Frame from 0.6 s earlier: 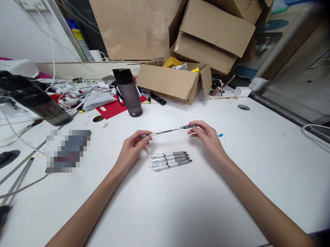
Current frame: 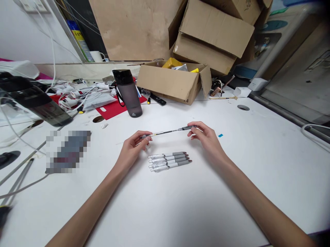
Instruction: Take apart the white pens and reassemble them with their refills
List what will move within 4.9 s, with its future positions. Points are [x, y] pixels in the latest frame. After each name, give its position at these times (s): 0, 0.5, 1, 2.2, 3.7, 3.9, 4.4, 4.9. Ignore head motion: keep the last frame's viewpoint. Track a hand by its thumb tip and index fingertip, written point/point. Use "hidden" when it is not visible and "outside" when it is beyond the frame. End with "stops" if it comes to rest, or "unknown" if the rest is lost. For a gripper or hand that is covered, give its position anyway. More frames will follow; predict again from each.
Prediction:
clear-barrel click pen: [155, 134] [157, 136] [161, 138] [162, 140] [163, 142] [163, 143] [166, 147] [146, 157]
black ink pen refill: [164, 132] [166, 134] [164, 138] [166, 139] hidden hidden hidden hidden
grey pen grip and tip section: [188, 128] [184, 129] [178, 135] [178, 137] [176, 141] [177, 142] [181, 148] [143, 177]
left hand: [150, 138]/[152, 135] [153, 139]/[155, 137] [155, 141]/[157, 139] [156, 141]/[159, 141] [158, 143]/[160, 142] [158, 144]/[160, 142] [160, 148]/[160, 147] [151, 136]/[149, 149]
right hand: [193, 128]/[188, 127] [190, 129]/[186, 128] [182, 136]/[177, 134] [182, 135]/[178, 137] [180, 137]/[177, 139] [181, 137]/[175, 139] [181, 141]/[174, 145] [171, 147]/[165, 146]

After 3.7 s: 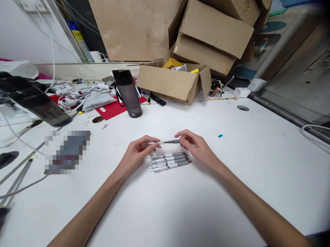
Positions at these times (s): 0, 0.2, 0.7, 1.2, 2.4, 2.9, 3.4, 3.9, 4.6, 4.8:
clear-barrel click pen: [163, 143] [163, 143] [166, 147] [146, 158] [202, 134] [203, 132] [204, 131] [202, 133] stops
grey pen grip and tip section: [176, 141] [177, 143] [181, 149] [143, 178] [191, 141] [192, 140] [193, 139] [191, 140] stops
left hand: [157, 144]/[160, 142] [158, 144]/[160, 142] [160, 149]/[160, 147] [151, 136]/[149, 150] [147, 136]/[149, 146] [148, 138]/[150, 147] [149, 139]/[151, 149] stops
right hand: [180, 138]/[177, 140] [180, 138]/[175, 139] [181, 142]/[174, 146] [171, 148]/[165, 146] [218, 118]/[217, 121] [221, 118]/[221, 120] [224, 117]/[224, 119] [220, 119]/[223, 117] [223, 117]/[222, 117] [220, 118]/[220, 118]

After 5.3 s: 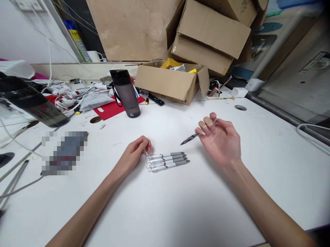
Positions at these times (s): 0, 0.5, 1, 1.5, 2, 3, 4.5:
clear-barrel click pen: [199, 132] [198, 131] [164, 153] [163, 136] [165, 148] [165, 152] [167, 129]
grey pen grip and tip section: [188, 140] [192, 141] [177, 153] [177, 135] [177, 145] [176, 151] hidden
bunch of four white pens with grey grips: [167, 161] [167, 161] [167, 161] [167, 161] [167, 161] [167, 161] [168, 134]
left hand: [149, 140]/[150, 150] [150, 141]/[152, 148] [164, 155]/[164, 151] [149, 140]/[147, 138] [154, 151]/[155, 149] [153, 153]/[156, 153] [161, 122]/[163, 121]
right hand: [217, 118]/[219, 120] [206, 122]/[206, 119] [170, 155]/[161, 154] [188, 131]/[183, 134] [183, 144]/[180, 146] [183, 148]/[180, 152] [175, 118]/[170, 119]

